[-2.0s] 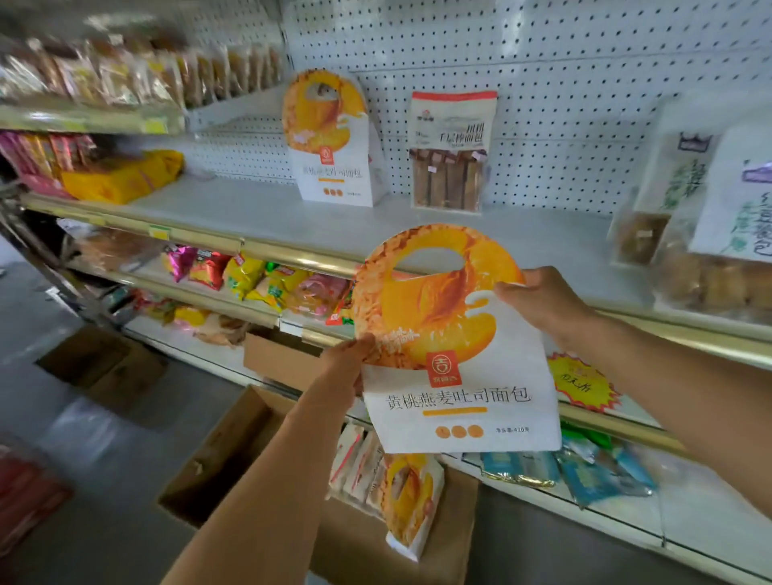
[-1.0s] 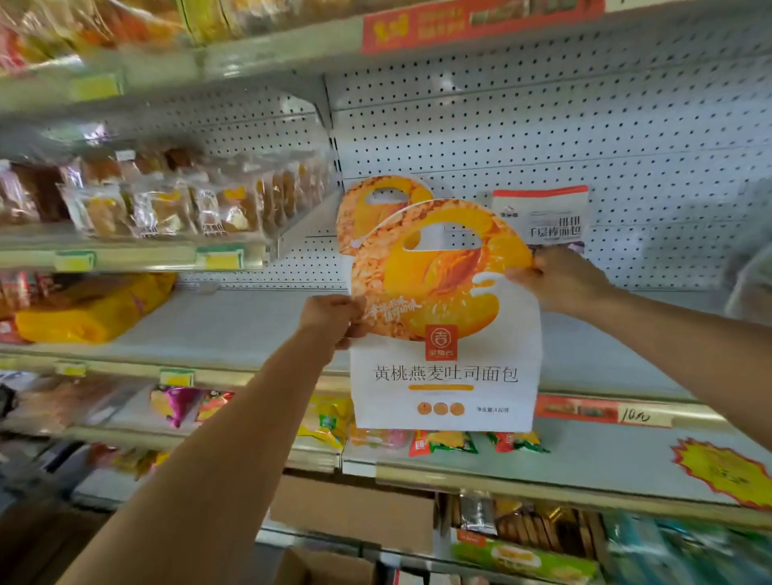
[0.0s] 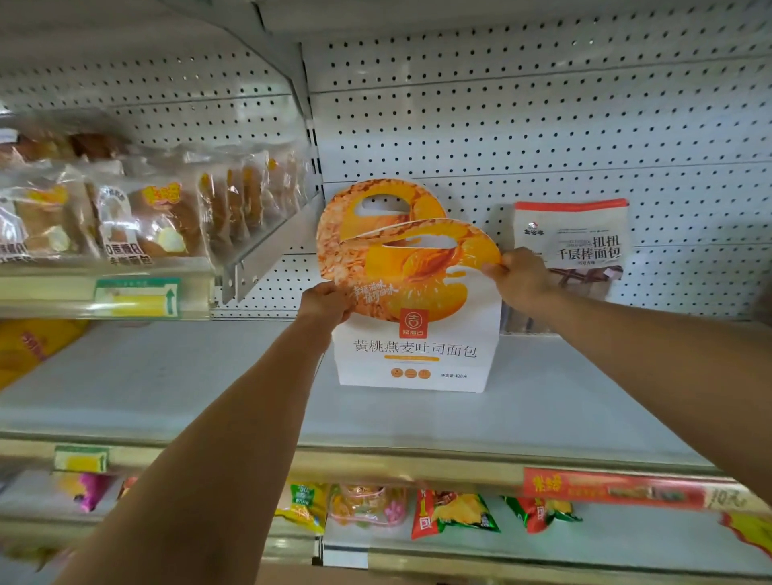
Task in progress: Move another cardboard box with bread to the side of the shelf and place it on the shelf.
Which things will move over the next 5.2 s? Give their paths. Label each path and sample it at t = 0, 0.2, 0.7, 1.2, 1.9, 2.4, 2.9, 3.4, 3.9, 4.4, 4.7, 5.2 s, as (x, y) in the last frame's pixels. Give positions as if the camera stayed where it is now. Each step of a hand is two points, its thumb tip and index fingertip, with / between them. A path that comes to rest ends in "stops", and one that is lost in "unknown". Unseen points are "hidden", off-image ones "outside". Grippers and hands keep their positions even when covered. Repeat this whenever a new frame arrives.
orange and white peach toast bag: (417, 309) (416, 314) (418, 315) (448, 328) stops
left hand: (350, 306)/(353, 298) (347, 297)/(350, 299) (351, 316)/(352, 314) (453, 431)/(460, 429) outside outside outside outside outside outside outside outside
right hand: (483, 262)/(495, 284) (480, 258)/(480, 275) (496, 267)/(492, 275) (595, 388)/(581, 412) outside outside outside outside outside outside outside outside

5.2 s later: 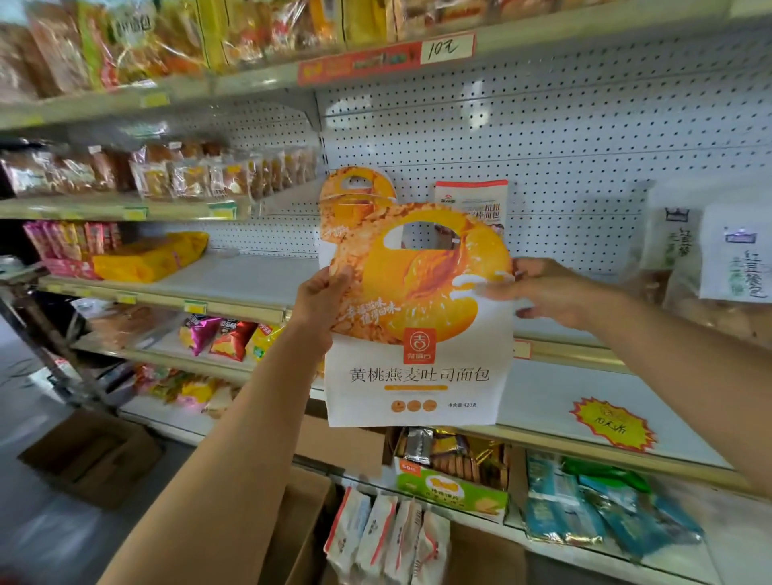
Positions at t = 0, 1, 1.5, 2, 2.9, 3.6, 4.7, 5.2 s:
orange and white peach toast bag: (417, 317) (344, 262) (339, 254) (346, 255) (337, 259) stops
left hand: (350, 268)/(361, 275) (294, 226)/(295, 233) (292, 229)/(292, 233) (297, 242)/(297, 243) (316, 334)/(318, 335) (384, 501)/(389, 498) (415, 559)/(416, 565) (404, 531)/(406, 541)
right hand: (480, 294)/(483, 278) (376, 240)/(383, 243) (368, 243)/(373, 246) (364, 261)/(382, 258) (371, 316)/(371, 317) (433, 485)/(433, 491) (428, 551)/(428, 551) (425, 527)/(423, 528)

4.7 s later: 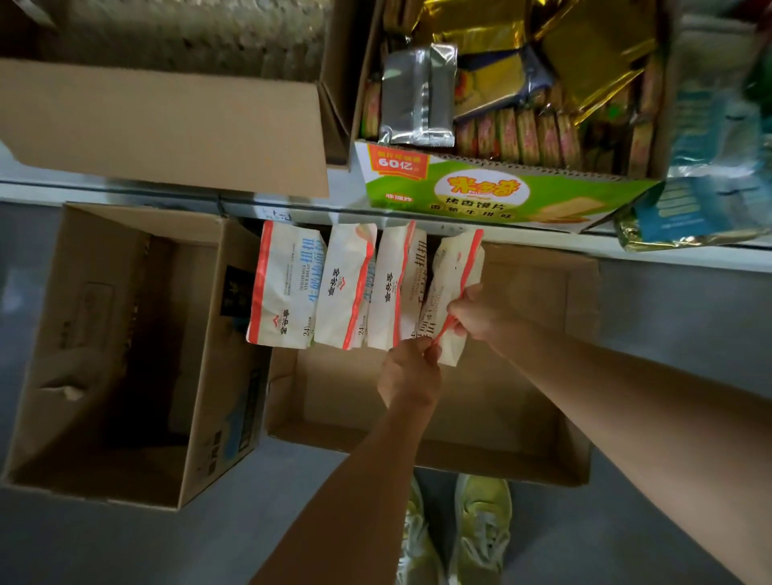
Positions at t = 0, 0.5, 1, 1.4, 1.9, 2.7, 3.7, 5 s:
chocolate bread stick pack with red top: (452, 293) (473, 352) (430, 292) hidden hidden hidden hidden hidden
left hand: (433, 337)/(432, 339) (435, 358)/(440, 377) unknown
right hand: (453, 311)/(449, 309) (498, 335)/(496, 342) unknown

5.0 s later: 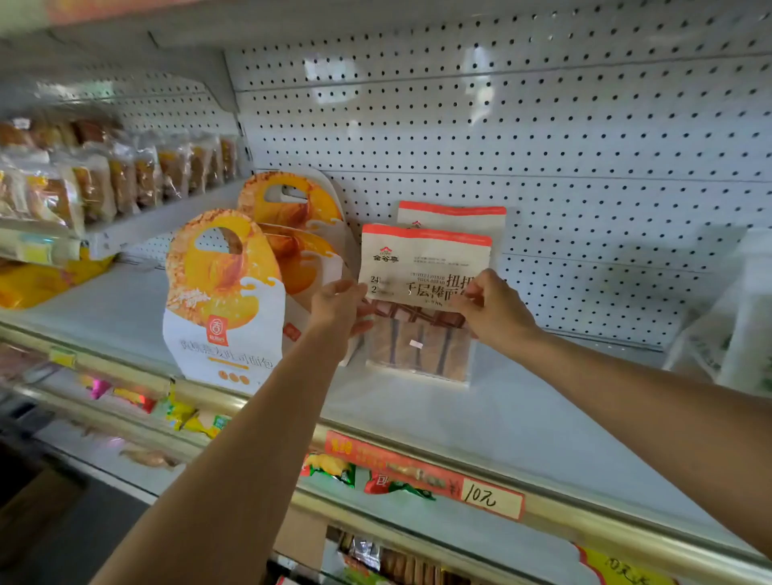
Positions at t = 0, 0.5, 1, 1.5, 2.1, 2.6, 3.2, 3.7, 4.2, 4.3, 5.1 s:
chocolate bread stick pack with red top: (422, 304) (414, 258) stops
chocolate bread stick pack with red top: outside outside outside outside outside outside outside (239, 557) (307, 472) (336, 446) (408, 350)
left hand: (365, 289)/(358, 285) (287, 443)/(295, 437) outside outside outside outside outside (129, 496)/(151, 512) (216, 351)/(228, 350) (244, 326)/(260, 319) (349, 262)/(353, 274)
right hand: (452, 295)/(468, 294) (339, 429)/(348, 444) outside outside outside outside outside/(321, 584) (300, 511)/(298, 511) (375, 383)/(377, 392) (400, 358)/(400, 356) (466, 295)/(464, 301)

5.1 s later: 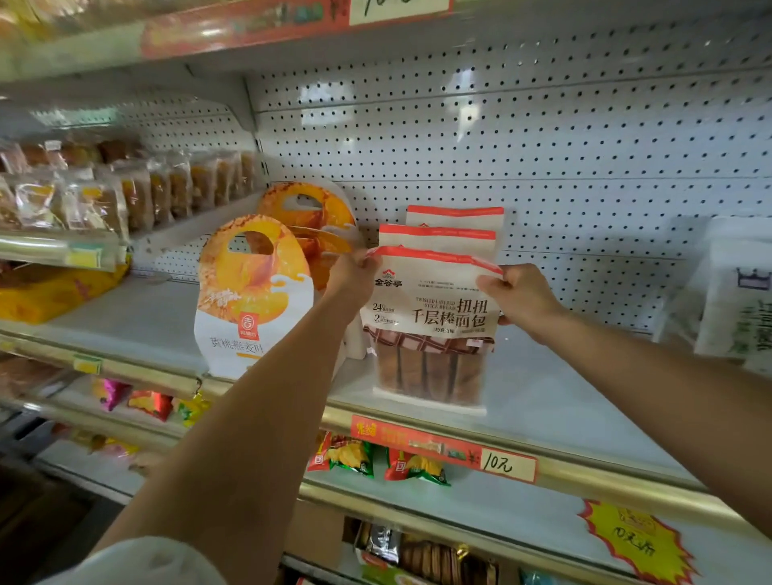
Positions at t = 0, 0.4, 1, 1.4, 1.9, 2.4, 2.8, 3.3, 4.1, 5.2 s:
left hand: (373, 256)/(377, 266) (376, 261)/(382, 266) (323, 316)/(324, 313) (270, 474)/(279, 470) outside outside outside outside (216, 572)/(230, 576) (449, 538)/(461, 518)
right hand: (479, 278)/(477, 284) (479, 282)/(476, 282) (396, 310)/(385, 293) (332, 435)/(324, 436) (327, 576)/(321, 583) outside outside outside (309, 541)/(324, 555) outside

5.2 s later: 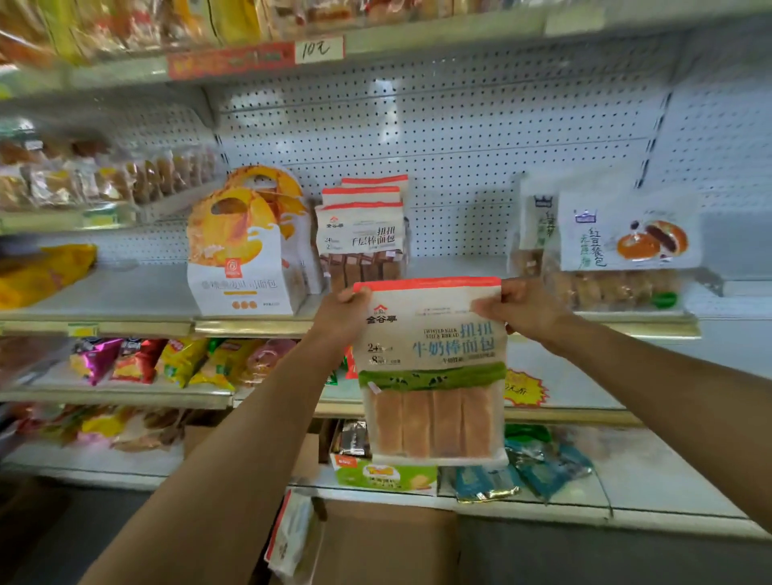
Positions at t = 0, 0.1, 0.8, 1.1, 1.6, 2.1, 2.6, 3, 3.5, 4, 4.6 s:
milk bread stick pack with red top: (432, 370) (442, 352) (473, 254) (473, 239) (459, 236) (452, 246) (450, 245) (450, 245) (450, 245) hidden hidden
left hand: (366, 286)/(374, 290) (380, 266)/(380, 264) (426, 184)/(426, 187) (435, 173)/(430, 180) (433, 171)/(431, 183) (432, 182)/(427, 192) (436, 174)/(433, 171) (396, 166)/(399, 166) (285, 292)/(288, 288) (222, 461)/(230, 455) (260, 539)/(257, 541)
right hand: (473, 307)/(480, 313) (484, 286)/(486, 287) (508, 192)/(507, 187) (505, 176)/(510, 179) (495, 178)/(499, 179) (488, 185)/(489, 186) (463, 166)/(463, 162) (425, 161)/(438, 180) (306, 267)/(319, 283) (265, 435)/(267, 441) (283, 515)/(272, 507)

